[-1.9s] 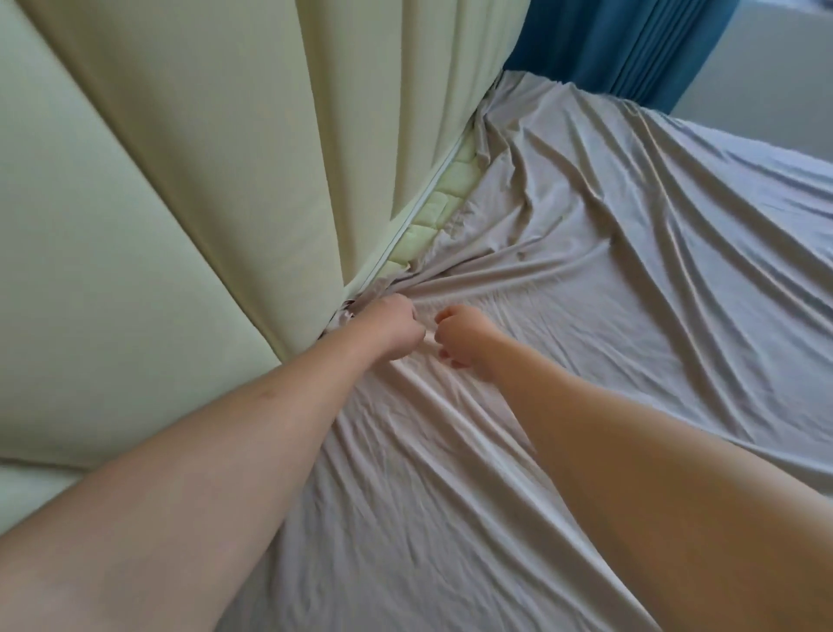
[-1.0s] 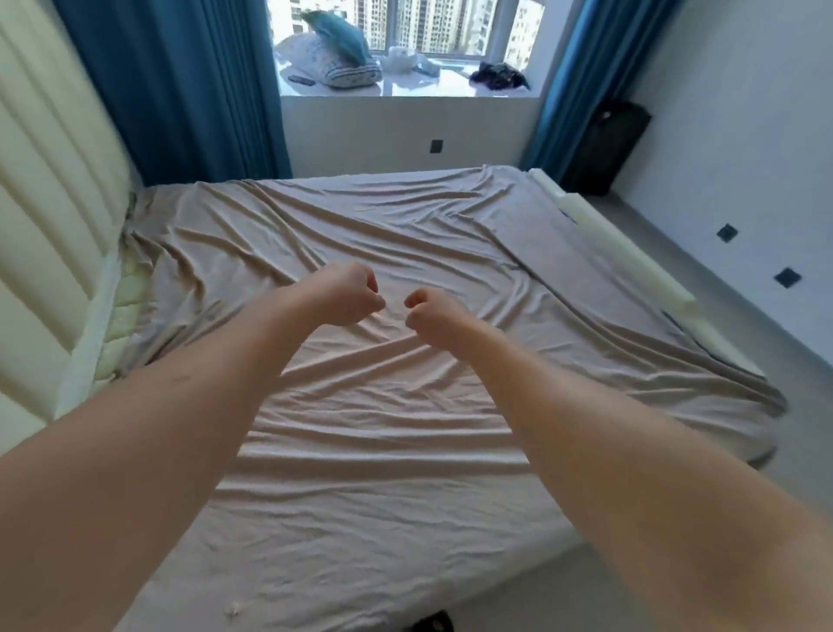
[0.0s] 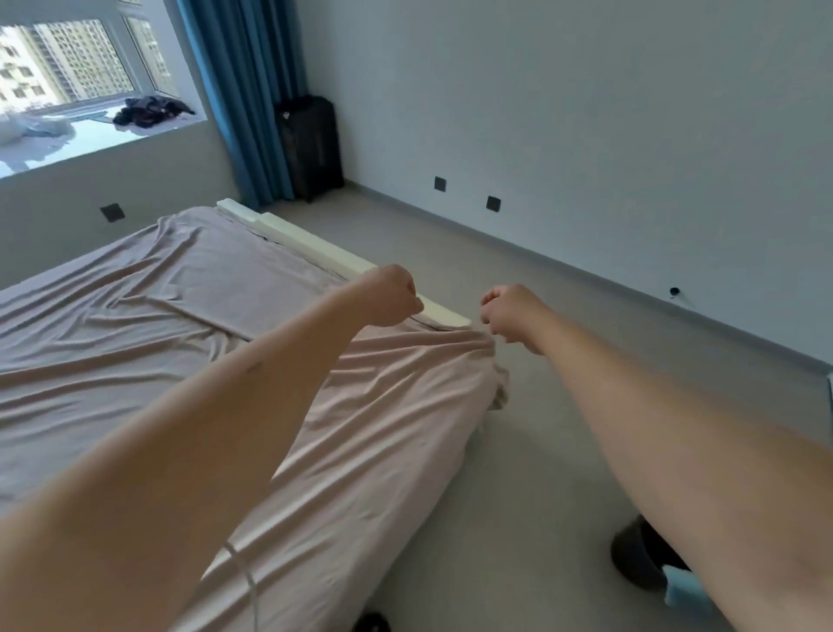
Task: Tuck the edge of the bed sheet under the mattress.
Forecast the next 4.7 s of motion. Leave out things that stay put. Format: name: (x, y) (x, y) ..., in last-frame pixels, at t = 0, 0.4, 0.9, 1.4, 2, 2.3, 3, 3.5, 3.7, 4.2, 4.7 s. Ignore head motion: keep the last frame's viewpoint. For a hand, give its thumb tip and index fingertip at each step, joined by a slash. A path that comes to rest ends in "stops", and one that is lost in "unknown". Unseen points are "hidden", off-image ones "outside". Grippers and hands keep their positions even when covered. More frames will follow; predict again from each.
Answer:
left hand: (417, 306)/(408, 309) (486, 206)/(475, 206) (534, 96)/(524, 102) (457, 59)/(447, 69) (329, 4)/(318, 7) outside (116, 3)/(112, 8) (26, 16)/(25, 23) outside outside outside
right hand: (486, 318)/(478, 316) (520, 213)/(518, 212) (554, 102)/(547, 104) (472, 46)/(466, 48) outside outside (120, 1)/outside (15, 2)/(1, 2) outside outside outside

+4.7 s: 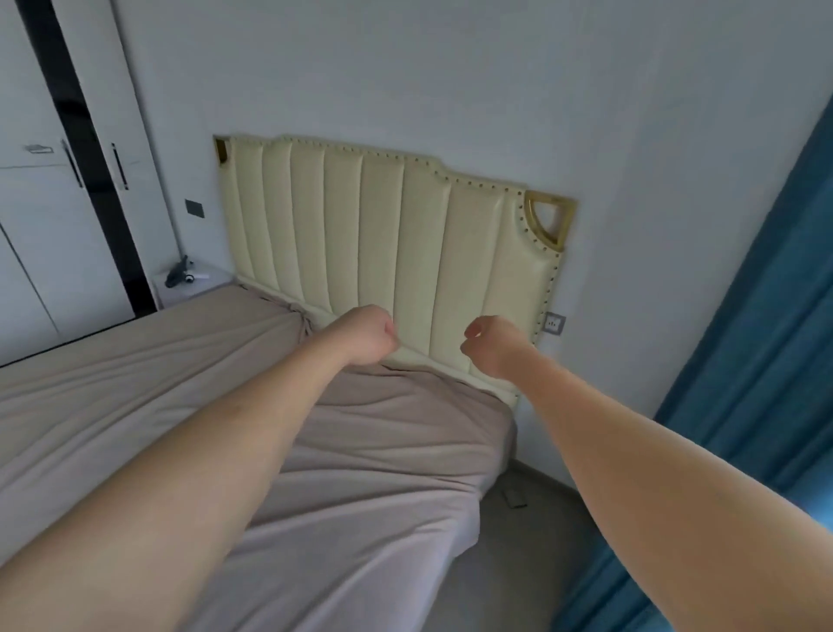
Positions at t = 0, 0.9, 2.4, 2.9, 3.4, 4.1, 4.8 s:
mauve-gray bed sheet: (299, 476) (299, 476) (417, 373) (425, 378) (423, 378) (422, 381) (403, 376)
left hand: (391, 345)/(385, 351) (419, 358)/(415, 358) (473, 380)/(474, 381) (482, 397)/(478, 398) (481, 396)/(479, 391) (476, 397)/(469, 399) (444, 381)/(441, 376)
right hand: (473, 347)/(470, 346) (456, 362)/(455, 363) (511, 408)/(512, 410) (489, 401)/(488, 403) (480, 400)/(484, 403) (484, 399)/(484, 406) (455, 387)/(451, 378)

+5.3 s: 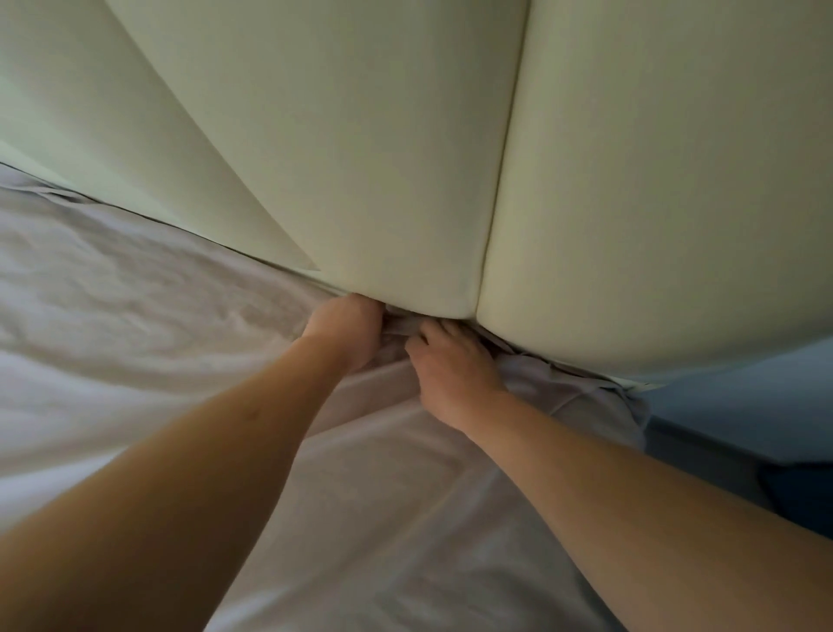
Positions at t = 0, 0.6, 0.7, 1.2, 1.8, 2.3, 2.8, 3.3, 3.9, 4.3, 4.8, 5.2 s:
mauve-gray bed sheet: (319, 450) (337, 445) (349, 439) (375, 438) (385, 465) (435, 507) (364, 416) (388, 490) (412, 498) (391, 517) (409, 522) (420, 505)
left hand: (379, 333)/(373, 323) (388, 329)/(395, 315) (390, 327)/(398, 320) (397, 301)/(387, 293) (434, 327)/(416, 332) (515, 389)/(525, 366) (596, 386)/(566, 371) (634, 493)/(590, 408) (644, 494)/(593, 411) (649, 482)/(596, 405) (643, 485)/(610, 425) (638, 469)/(623, 407)
right hand: (437, 373)/(424, 363) (402, 333)/(408, 325) (398, 328)/(403, 326) (425, 381)/(431, 349) (422, 368)/(436, 334) (603, 424)/(589, 403) (596, 367)/(571, 358) (648, 458)/(620, 448) (626, 453)/(610, 461) (619, 452)/(604, 469) (630, 450)/(587, 450) (607, 451)/(555, 453)

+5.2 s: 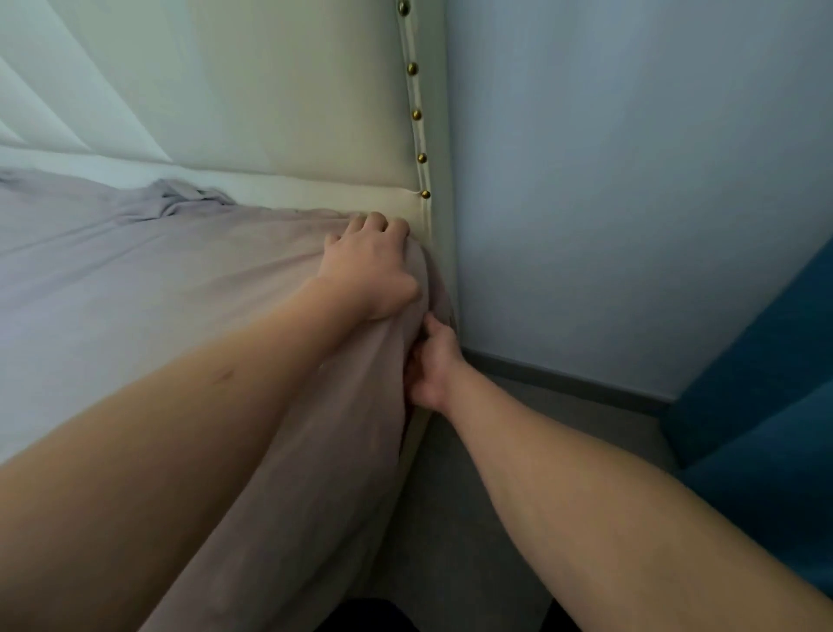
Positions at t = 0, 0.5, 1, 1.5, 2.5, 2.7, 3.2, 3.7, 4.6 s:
mauve-gray bed sheet: (195, 306) (213, 321) (225, 317) (203, 327) (186, 333) (188, 331) (193, 330) stops
left hand: (412, 283)/(401, 236) (416, 286)/(409, 243) (419, 285)/(410, 248) (421, 295)/(410, 269) (406, 316)/(402, 278) (404, 318)/(401, 279) (406, 319)/(403, 273) (410, 307)/(388, 264) (408, 287)/(392, 284)
right hand: (420, 312)/(379, 326) (445, 348)/(449, 336) (417, 368)/(408, 365) (452, 337)/(420, 346) (437, 350)/(434, 366) (426, 336)/(420, 347) (431, 329)/(418, 325) (440, 308)/(415, 315) (418, 352)/(430, 352)

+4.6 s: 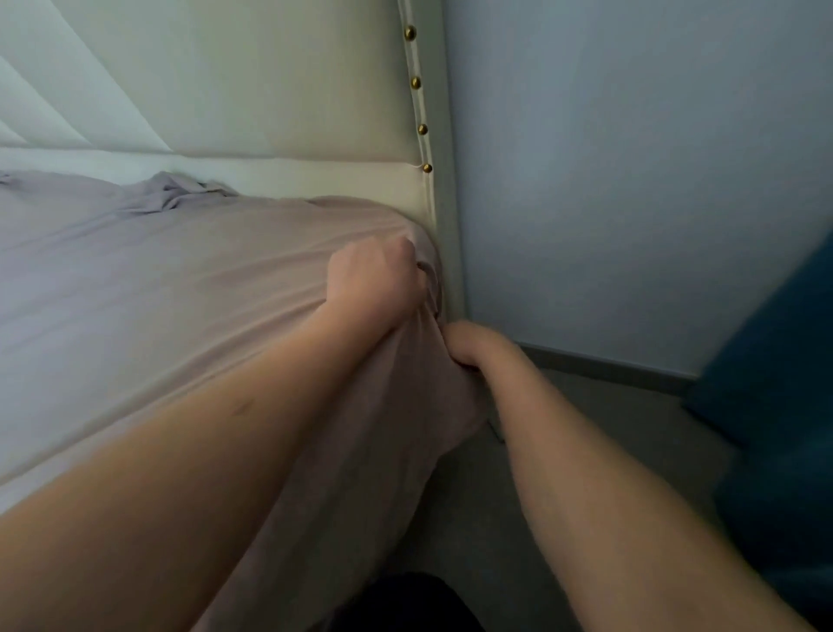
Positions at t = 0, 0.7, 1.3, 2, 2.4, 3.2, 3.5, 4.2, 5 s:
mauve-gray bed sheet: (202, 313) (206, 336) (187, 331) (177, 325) (199, 313) (203, 282) (184, 298) (83, 360) outside
left hand: (414, 264)/(397, 262) (422, 348)/(424, 310) (398, 300)/(392, 287) (399, 302)/(392, 288) (404, 316)/(385, 309) (416, 261)/(392, 252) (411, 259)/(390, 255) (376, 297)/(384, 304) (301, 321)/(310, 311)
right hand: (426, 334)/(438, 335) (460, 399)/(485, 400) (439, 341)/(399, 355) (386, 422)/(406, 471) (431, 325)/(427, 319) (419, 273)/(396, 267) (431, 269)/(393, 301) (327, 338)/(355, 362) (235, 422)/(277, 354)

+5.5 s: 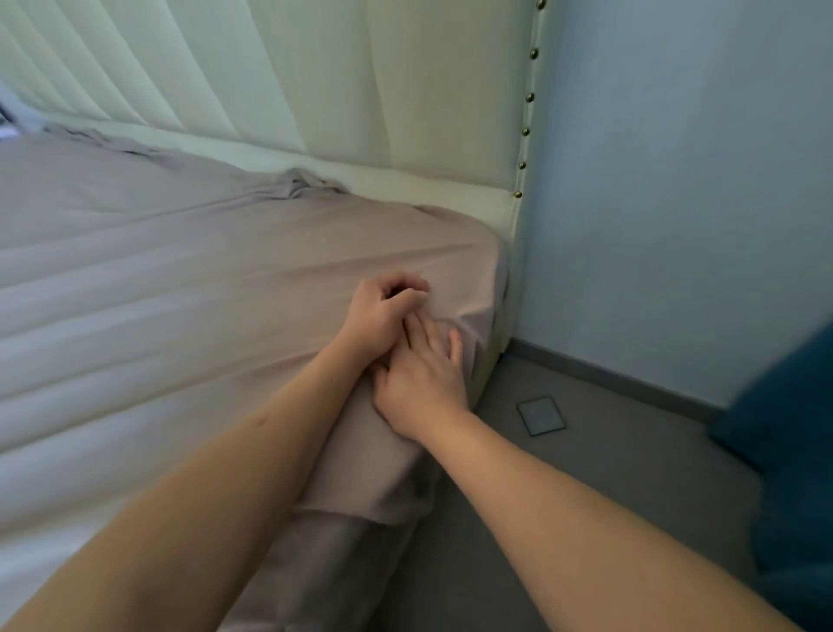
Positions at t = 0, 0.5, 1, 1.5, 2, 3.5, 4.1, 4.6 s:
mauve-gray bed sheet: (221, 326) (37, 497) (6, 534) outside outside (105, 570) (102, 574) (93, 538)
left hand: (427, 302)/(429, 297) (281, 515)/(313, 452) (252, 542)/(265, 534) outside/(245, 614) outside (363, 578)/(363, 537) (317, 567)/(335, 500) (301, 561)/(318, 486)
right hand: (378, 358)/(400, 305) (297, 522)/(318, 474) (302, 535)/(311, 517) outside outside (371, 575)/(342, 561) (334, 556)/(317, 548) (369, 525)/(314, 502)

